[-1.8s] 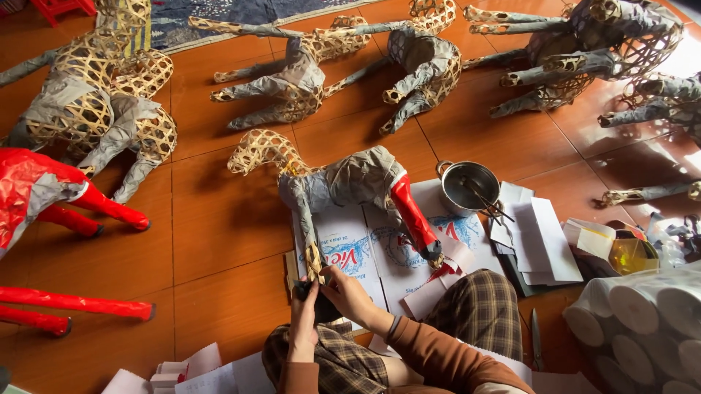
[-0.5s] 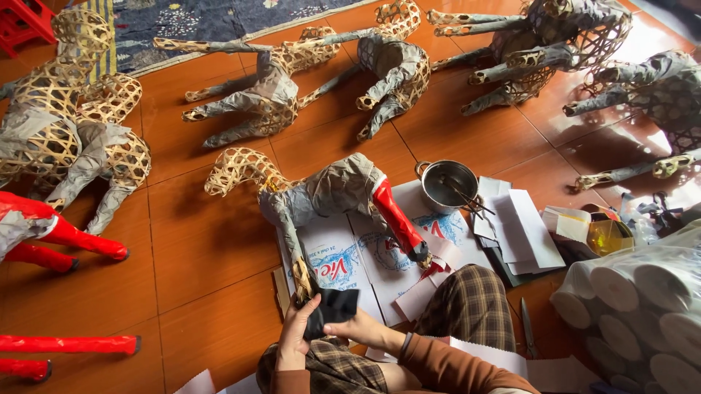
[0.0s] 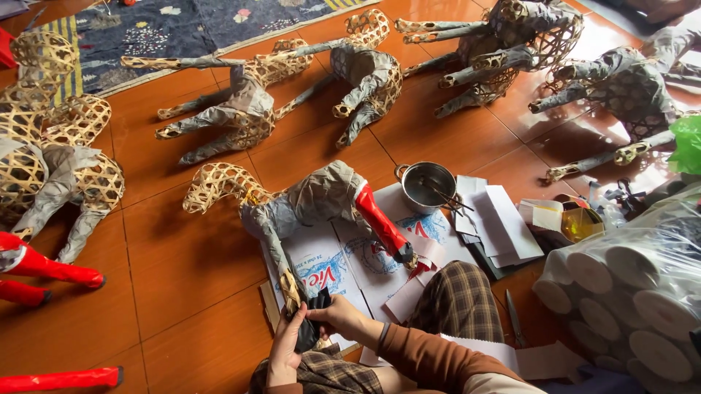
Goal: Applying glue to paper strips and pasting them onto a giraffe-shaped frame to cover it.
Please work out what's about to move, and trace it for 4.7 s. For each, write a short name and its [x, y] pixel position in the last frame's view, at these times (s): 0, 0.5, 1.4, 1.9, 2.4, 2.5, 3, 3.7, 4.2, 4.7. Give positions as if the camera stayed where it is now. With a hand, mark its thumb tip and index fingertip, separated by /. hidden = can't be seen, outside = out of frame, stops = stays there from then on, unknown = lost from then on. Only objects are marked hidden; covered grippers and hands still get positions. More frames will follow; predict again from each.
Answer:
black paper piece: [311, 323] [303, 328] [301, 333] [304, 335] [305, 334] stops
red paper strip with white back: hidden hidden [371, 367] [406, 349] [396, 359] [390, 351] [399, 343] [431, 237] [465, 198] [478, 233]
left hand: [303, 303]/[299, 297] [307, 297]/[297, 294] [308, 307]/[302, 305] [310, 307]/[306, 307] [309, 305]/[308, 309] [309, 304]/[308, 310] [314, 309]/[315, 310] [313, 313]/[320, 308] [310, 315]/[318, 318] [313, 316]/[319, 311]
right hand: [303, 314]/[310, 318] [308, 317]/[304, 291] [304, 348]/[291, 288] [399, 319]/[389, 327] [400, 348]/[396, 339] [402, 336]/[403, 334] [392, 323]/[402, 326] [433, 218]/[427, 222] [421, 173]/[424, 168] [407, 196]/[408, 190]

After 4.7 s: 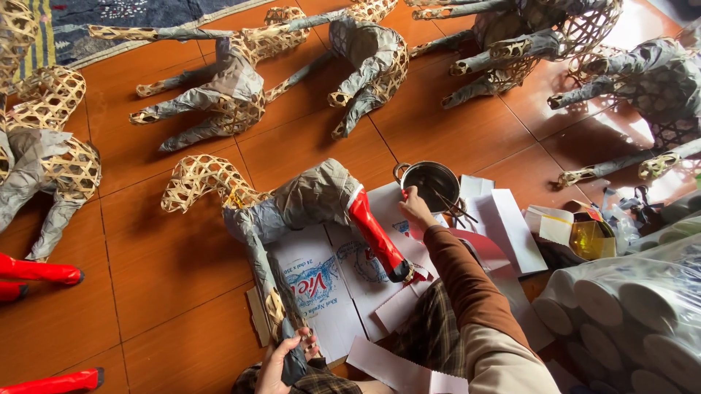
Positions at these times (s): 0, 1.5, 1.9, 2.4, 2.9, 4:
red paper strip with white back: [476, 250] [300, 362] [290, 351] [306, 332] [320, 315] [321, 316]
left hand: [297, 337]/[304, 330] [236, 379]/[261, 352] [263, 357]/[264, 349] [257, 351]/[262, 349] [276, 350]/[275, 347] [298, 339]/[281, 330]
right hand: [403, 205]/[406, 197] [279, 377]/[261, 361] [301, 380]/[305, 379] [314, 327]/[320, 323] [314, 317]/[314, 320] [310, 319]/[315, 329]

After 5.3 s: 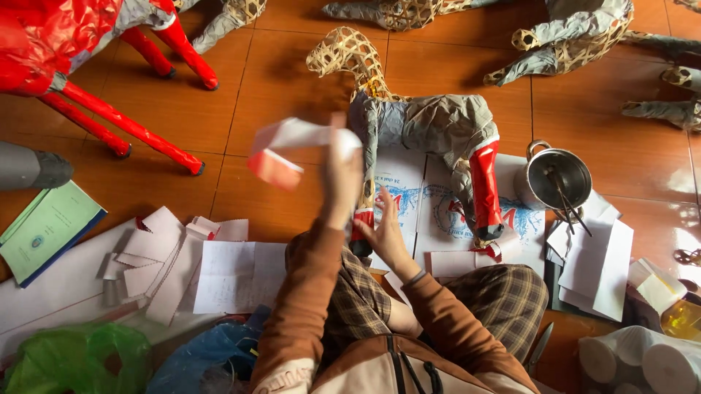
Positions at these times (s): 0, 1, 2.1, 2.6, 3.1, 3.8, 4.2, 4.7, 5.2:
red paper strip with white back: [301, 140] [381, 207] [395, 137] [379, 190] [382, 202] [336, 102] [399, 150] [371, 180] [362, 189]
left hand: [359, 151]/[342, 127] [381, 221]/[368, 209] [434, 150]/[431, 152] [385, 198]/[358, 179] [379, 202]/[362, 185] [357, 136]/[344, 108] [391, 155]/[372, 120] [378, 186]/[360, 170] [378, 185]/[350, 152]
right hand: [358, 219]/[381, 192] [388, 211]/[378, 224] [364, 206]/[371, 192] [393, 187]/[391, 193] [366, 187]/[364, 186] [356, 180]/[371, 165] [377, 173]/[376, 179] [382, 180]/[374, 190] [358, 161]/[356, 167]

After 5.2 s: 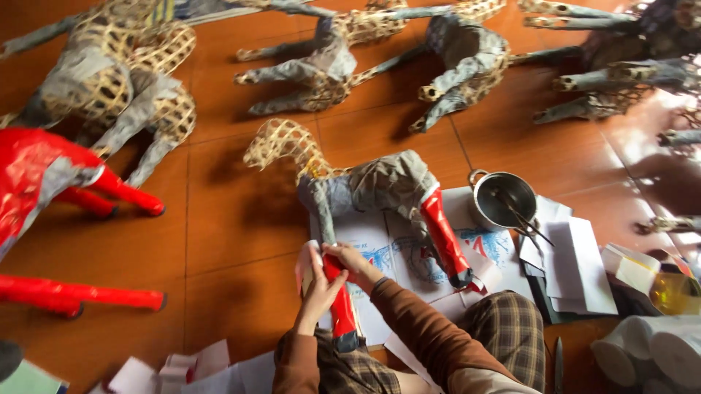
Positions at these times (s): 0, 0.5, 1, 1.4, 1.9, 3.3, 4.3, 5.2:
red paper strip with white back: [332, 274] [332, 289] [341, 243] [336, 296] [331, 285] [324, 309] [330, 289] [332, 287]
thin glue stick: [521, 220] [521, 220] [521, 220] [521, 220] [521, 220] [479, 234] [347, 255] [509, 212]
left hand: [343, 271]/[307, 245] [327, 220]/[309, 192] [332, 244]/[311, 239] [338, 252]/[323, 234] [300, 229]/[274, 213] [321, 231]/[321, 222] [321, 250]/[309, 222] [316, 225]/[308, 213]
right hand: [320, 244]/[321, 249] [324, 259]/[326, 246] [336, 240]/[338, 251] [327, 231]/[326, 250] [317, 217]/[315, 225] [479, 255]/[479, 249] [367, 264]/[355, 256] [503, 230]/[501, 221]

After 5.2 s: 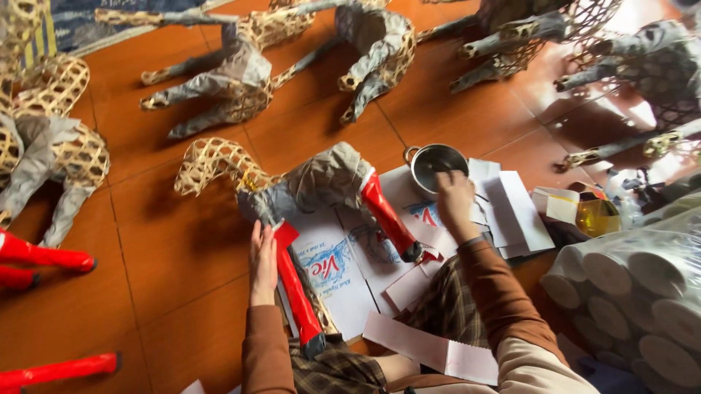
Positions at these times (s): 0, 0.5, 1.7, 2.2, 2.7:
thin glue stick: [442, 175] [458, 191] stops
left hand: [266, 230]/[256, 221] [251, 234]/[264, 218] [294, 245]/[262, 240] [322, 296]/[316, 287] [279, 312]/[283, 302]
right hand: [441, 193]/[438, 184] [277, 240]/[285, 238] [269, 236]/[285, 242] [266, 222]/[272, 236] [294, 246]/[273, 266]

